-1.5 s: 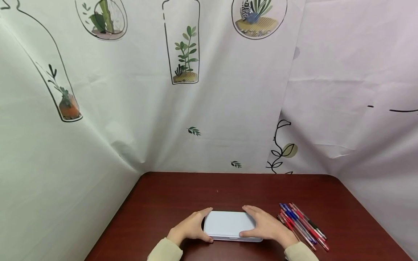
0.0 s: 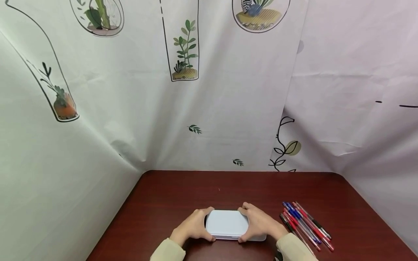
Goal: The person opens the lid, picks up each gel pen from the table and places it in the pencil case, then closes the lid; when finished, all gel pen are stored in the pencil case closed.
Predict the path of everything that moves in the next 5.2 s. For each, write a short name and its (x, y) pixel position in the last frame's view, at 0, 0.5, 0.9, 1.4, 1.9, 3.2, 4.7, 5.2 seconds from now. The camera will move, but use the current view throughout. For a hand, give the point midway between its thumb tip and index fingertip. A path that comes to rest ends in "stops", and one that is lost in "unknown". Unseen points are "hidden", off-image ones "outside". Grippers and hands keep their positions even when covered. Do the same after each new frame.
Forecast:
pale blue pencil case: (235, 225) (235, 224) (236, 225) (236, 227) (237, 219) (237, 214) stops
right hand: (235, 229) (236, 227) (237, 225) (236, 221) (245, 200) (275, 197) (311, 222) (309, 217)

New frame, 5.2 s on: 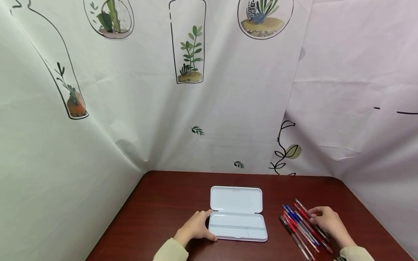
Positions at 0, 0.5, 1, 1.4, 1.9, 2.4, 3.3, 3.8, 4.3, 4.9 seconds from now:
black gel pen: (313, 217) (302, 213) (287, 210) (276, 214) (260, 215) (247, 221) (239, 224) stops
right hand: (309, 220) (298, 213) (284, 214) (273, 218) (257, 221) (246, 227) (240, 226) (246, 219) (257, 216) (274, 214)

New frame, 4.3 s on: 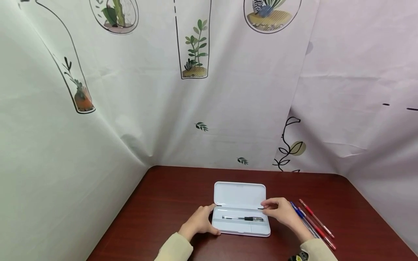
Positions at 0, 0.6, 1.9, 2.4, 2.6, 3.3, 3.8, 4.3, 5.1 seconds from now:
red gel pen: (317, 217) (317, 217) (315, 215) (315, 216) (315, 215) (313, 211) (306, 211) (298, 211) (283, 210)
right hand: (260, 212) (277, 211) (313, 215) (314, 216) (314, 216) (311, 211) (304, 210) (296, 210) (279, 212)

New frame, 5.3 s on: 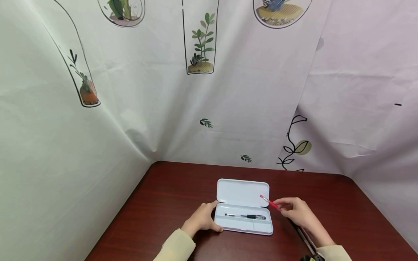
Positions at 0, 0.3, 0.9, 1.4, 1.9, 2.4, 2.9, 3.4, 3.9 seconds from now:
red gel pen: (281, 210) (272, 210) (256, 209) (249, 214) (245, 217) stops
right hand: (277, 212) (269, 212) (253, 213) (245, 218) (243, 219) (245, 216) (255, 215) (271, 211) (282, 212)

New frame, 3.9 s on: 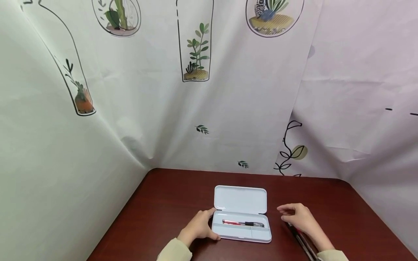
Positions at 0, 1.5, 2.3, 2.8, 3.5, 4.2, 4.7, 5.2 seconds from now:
red gel pen: (319, 234) (319, 234) (319, 233) (318, 232) (318, 231) (315, 228) (306, 227) (296, 218)
right hand: (280, 217) (308, 225) (314, 232) (314, 231) (315, 232) (312, 228) (302, 226) (290, 220)

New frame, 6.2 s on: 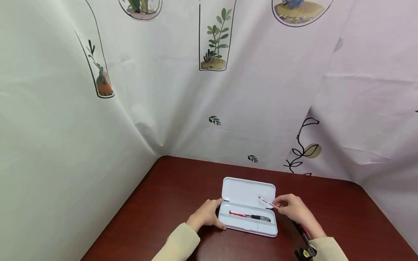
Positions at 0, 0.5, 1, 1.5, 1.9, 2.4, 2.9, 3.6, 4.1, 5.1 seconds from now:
red gel pen: (280, 209) (263, 208) (252, 211) (250, 211) stops
right hand: (275, 211) (257, 210) (247, 213) (247, 214) (253, 210) (274, 213) (293, 216) (312, 222) (314, 227) (318, 224)

